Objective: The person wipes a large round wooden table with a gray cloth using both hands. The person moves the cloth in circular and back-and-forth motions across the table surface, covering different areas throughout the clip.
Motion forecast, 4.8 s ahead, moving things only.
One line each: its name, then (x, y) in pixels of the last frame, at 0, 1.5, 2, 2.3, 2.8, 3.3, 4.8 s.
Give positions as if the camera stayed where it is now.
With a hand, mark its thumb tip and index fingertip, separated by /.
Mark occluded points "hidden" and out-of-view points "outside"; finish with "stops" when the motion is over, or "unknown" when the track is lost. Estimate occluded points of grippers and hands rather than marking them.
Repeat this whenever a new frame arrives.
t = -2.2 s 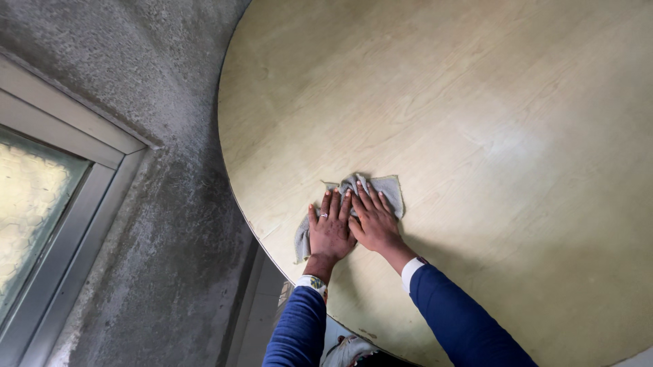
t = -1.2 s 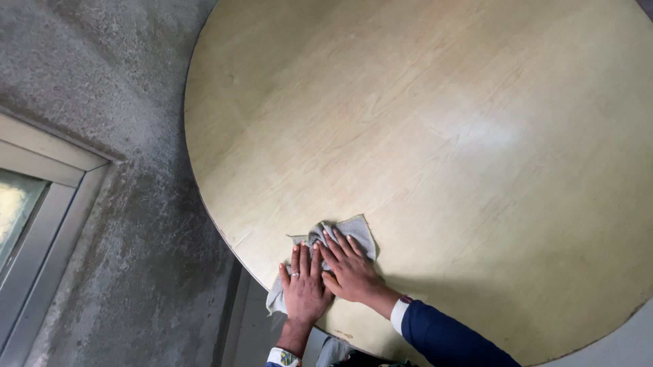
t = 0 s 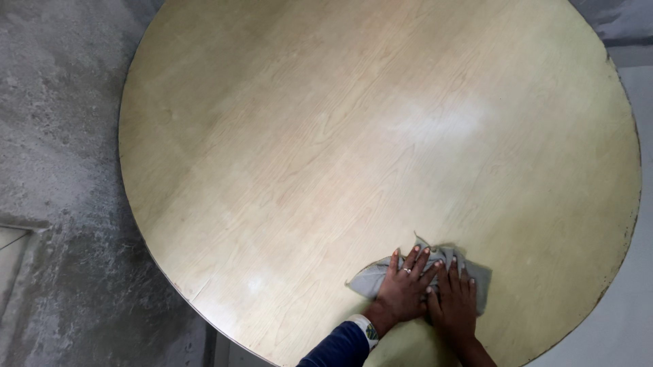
gray cloth: (422, 275) (324, 256) (362, 250) (306, 207) (251, 240) (312, 254) (260, 187)
left hand: (429, 294)/(438, 261) (329, 279)/(318, 244) (362, 273)/(363, 237) (303, 228)/(301, 193) (254, 263)/(245, 226) (312, 275)/(319, 240) (256, 207)/(258, 174)
right hand: (430, 291)/(443, 263) (324, 268)/(325, 236) (360, 261)/(372, 231) (302, 215)/(311, 186) (248, 249)/(252, 217) (315, 264)/(332, 236) (256, 199)/(267, 168)

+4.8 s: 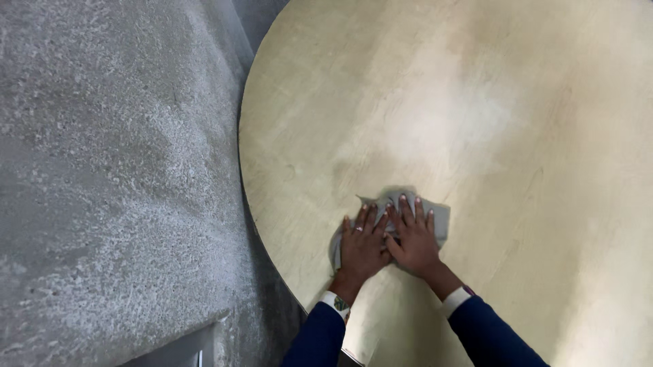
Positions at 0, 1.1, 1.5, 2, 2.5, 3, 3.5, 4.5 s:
gray cloth: (389, 225) (362, 169) (296, 167) (273, 100) (346, 105) (273, 56) outside (399, 102)
left hand: (390, 246)/(385, 212) (364, 182)/(359, 153) (304, 184)/(285, 154) (281, 112)/(263, 79) (351, 117)/(345, 83) (283, 64)/(255, 34) (316, 1)/outside (410, 110)/(405, 80)
right hand: (386, 237)/(391, 205) (359, 177)/(367, 150) (297, 177)/(291, 151) (277, 105)/(271, 79) (347, 112)/(352, 83) (277, 58)/(270, 40) outside (406, 105)/(416, 86)

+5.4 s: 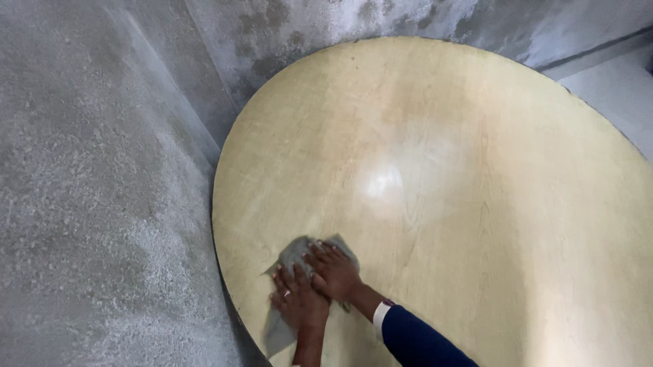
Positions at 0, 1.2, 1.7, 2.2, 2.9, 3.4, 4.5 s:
gray cloth: (307, 283) (394, 289) (382, 238) (466, 253) (412, 312) outside outside
left hand: (319, 279)/(293, 262) (408, 302)/(385, 271) (397, 244)/(373, 220) (478, 264)/(465, 235) (424, 320)/(398, 294) outside/(425, 360) outside
right hand: (313, 277)/(305, 253) (404, 298)/(398, 266) (391, 239)/(381, 215) (472, 256)/(473, 229) (418, 313)/(409, 284) outside/(431, 351) outside

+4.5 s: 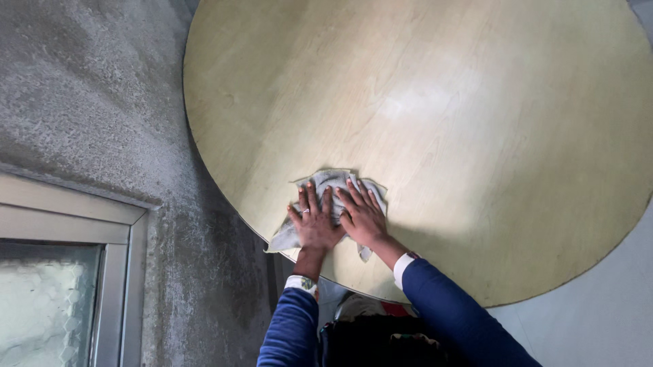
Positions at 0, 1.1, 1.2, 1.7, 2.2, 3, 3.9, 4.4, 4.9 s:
gray cloth: (330, 209) (373, 264) (371, 269) (412, 253) (427, 259) (441, 243) (465, 235) (432, 242) (441, 243)
left hand: (347, 222)/(328, 187) (379, 281)/(379, 245) (376, 287)/(375, 249) (422, 267)/(415, 234) (438, 270)/(426, 236) (451, 257)/(435, 226) (475, 251)/(470, 218) (449, 263)/(436, 224) (452, 264)/(442, 226)
right hand: (343, 213)/(338, 188) (376, 277)/(387, 248) (372, 282)/(382, 251) (421, 265)/(427, 234) (436, 266)/(436, 234) (448, 252)/(446, 219) (473, 247)/(481, 218) (441, 253)/(446, 222) (446, 259)/(452, 228)

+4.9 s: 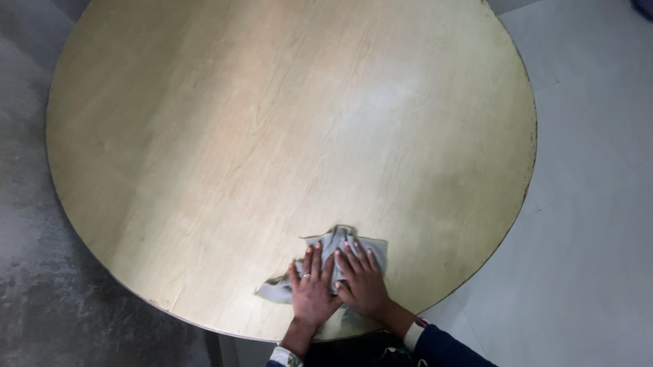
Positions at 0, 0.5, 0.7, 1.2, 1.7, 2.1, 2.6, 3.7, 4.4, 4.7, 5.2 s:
gray cloth: (332, 269) (365, 213) (363, 245) (381, 191) (370, 222) (406, 243) (377, 240) (385, 294) (402, 291) (403, 254) (427, 271)
left hand: (344, 289)/(332, 251) (381, 224)/(365, 195) (374, 261)/(361, 229) (397, 203)/(380, 176) (387, 231)/(366, 205) (419, 258)/(408, 228) (391, 250)/(372, 224) (399, 318)/(385, 284) (413, 313)/(399, 281) (420, 260)/(394, 235) (446, 282)/(421, 262)
right hand: (338, 285)/(340, 252) (376, 220)/(378, 193) (368, 255)/(368, 226) (395, 198)/(393, 172) (383, 229)/(375, 200) (413, 258)/(414, 226) (388, 249)/(384, 219) (393, 312)/(390, 277) (414, 311)/(408, 276) (415, 256)/(403, 228) (444, 279)/(427, 251)

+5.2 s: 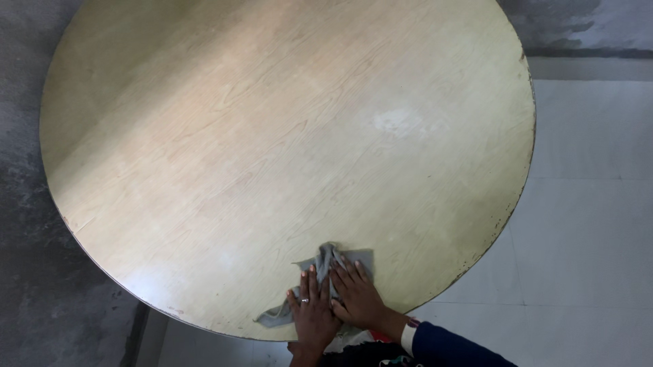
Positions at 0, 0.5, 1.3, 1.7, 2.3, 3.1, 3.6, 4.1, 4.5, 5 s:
gray cloth: (323, 287) (358, 269) (350, 278) (348, 252) (342, 263) (381, 262) (391, 291) (424, 251) (363, 258) (379, 185)
left hand: (336, 306)/(325, 278) (363, 284)/(359, 258) (357, 301)/(356, 264) (366, 270)/(356, 229) (353, 258)/(344, 235) (397, 259)/(382, 236) (400, 297)/(388, 274) (435, 254)/(427, 234) (370, 258)/(353, 238) (387, 178)/(378, 160)
right hand: (332, 302)/(333, 270) (362, 281)/(370, 252) (354, 294)/(364, 263) (358, 250)/(364, 226) (352, 263)/(352, 237) (395, 261)/(392, 237) (406, 299)/(398, 271) (439, 258)/(437, 233) (376, 257)/(365, 235) (391, 183)/(389, 162)

